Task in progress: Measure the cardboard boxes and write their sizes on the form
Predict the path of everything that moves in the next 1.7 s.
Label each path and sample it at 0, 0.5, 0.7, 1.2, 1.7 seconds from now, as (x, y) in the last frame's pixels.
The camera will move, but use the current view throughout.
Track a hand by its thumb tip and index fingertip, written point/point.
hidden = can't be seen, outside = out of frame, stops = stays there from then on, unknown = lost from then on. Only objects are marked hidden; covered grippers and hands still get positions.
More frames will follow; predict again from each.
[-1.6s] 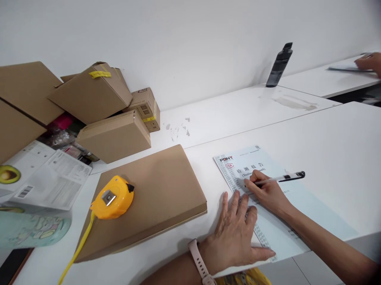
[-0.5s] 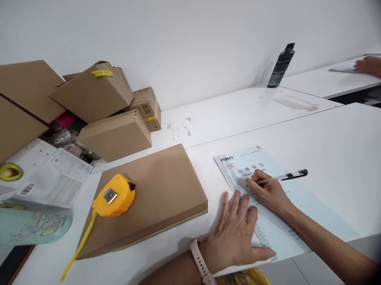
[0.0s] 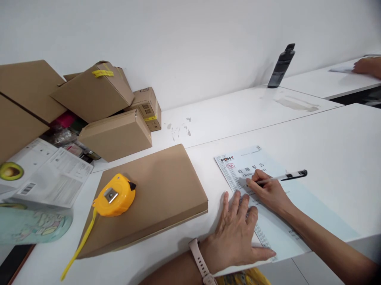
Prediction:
black and clear pen: (279, 178) (288, 182) (270, 200) (268, 233) (268, 233)
yellow tape measure: (115, 196) (115, 196) (115, 196) (127, 191) (162, 218)
left hand: (287, 258)/(258, 210) (285, 260)/(258, 209) (282, 257)/(259, 209) (137, 211)/(115, 195) outside/(134, 212)
right hand: (245, 178)/(257, 188) (249, 175)/(256, 182) (255, 176)/(247, 172) unknown

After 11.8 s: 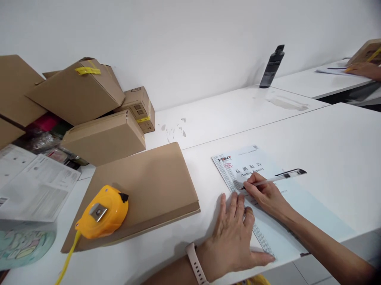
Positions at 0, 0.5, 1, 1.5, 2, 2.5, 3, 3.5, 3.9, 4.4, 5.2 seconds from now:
black and clear pen: (274, 179) (273, 181) (272, 181) (273, 180) (272, 180) (273, 179) (275, 180) (274, 179) (274, 179) (274, 178) (287, 183)
right hand: (241, 181)/(250, 191) (242, 183)/(250, 191) (242, 183)/(250, 192) (243, 183)/(251, 191) (244, 183)/(251, 191) (244, 183)/(252, 191) (245, 183)/(253, 191) (245, 183)/(253, 191) (245, 182)/(253, 191) (246, 182)/(254, 190) (251, 176)/(253, 181)

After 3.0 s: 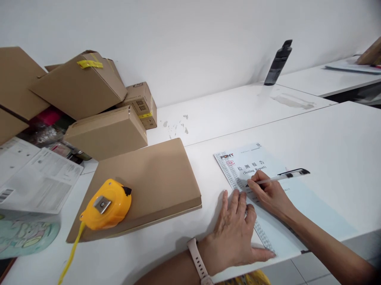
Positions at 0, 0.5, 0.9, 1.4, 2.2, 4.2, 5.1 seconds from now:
black and clear pen: (278, 177) (277, 177) (277, 176) (277, 176) (291, 180) (234, 182) (234, 182)
yellow tape measure: (107, 205) (107, 205) (107, 205) (107, 205) (107, 205) outside (56, 210)
right hand: (247, 180)/(255, 188) (248, 180)/(255, 188) (247, 180)/(255, 188) (248, 180)/(257, 187) (254, 174)/(256, 178) (270, 223)/(265, 228) (181, 159)/(196, 171)

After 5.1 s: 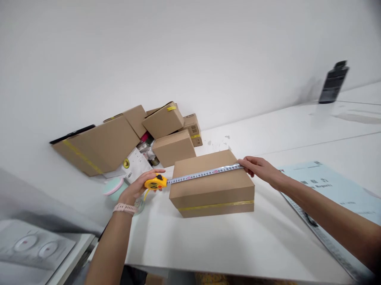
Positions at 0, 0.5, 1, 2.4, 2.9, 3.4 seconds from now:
left hand: (158, 174)/(164, 171) (163, 169)/(168, 170) (164, 167)/(169, 170) unknown
right hand: (236, 159)/(248, 170) (233, 159)/(239, 171) (234, 159)/(236, 171) (205, 155)/(214, 158) (204, 155)/(214, 157) (232, 141)/(230, 148)

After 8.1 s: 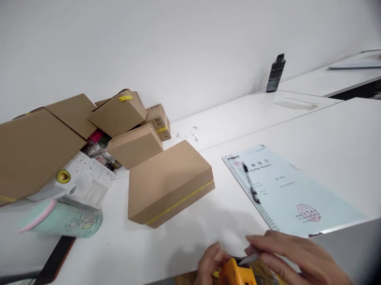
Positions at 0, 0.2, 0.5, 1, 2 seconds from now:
black and clear pen: (251, 183) (251, 183) (254, 186) (304, 170) (299, 167)
right hand: (268, 252)/(257, 234) (259, 189)/(263, 196) (246, 174)/(246, 173) (277, 158)/(274, 167) (260, 168)/(265, 174)

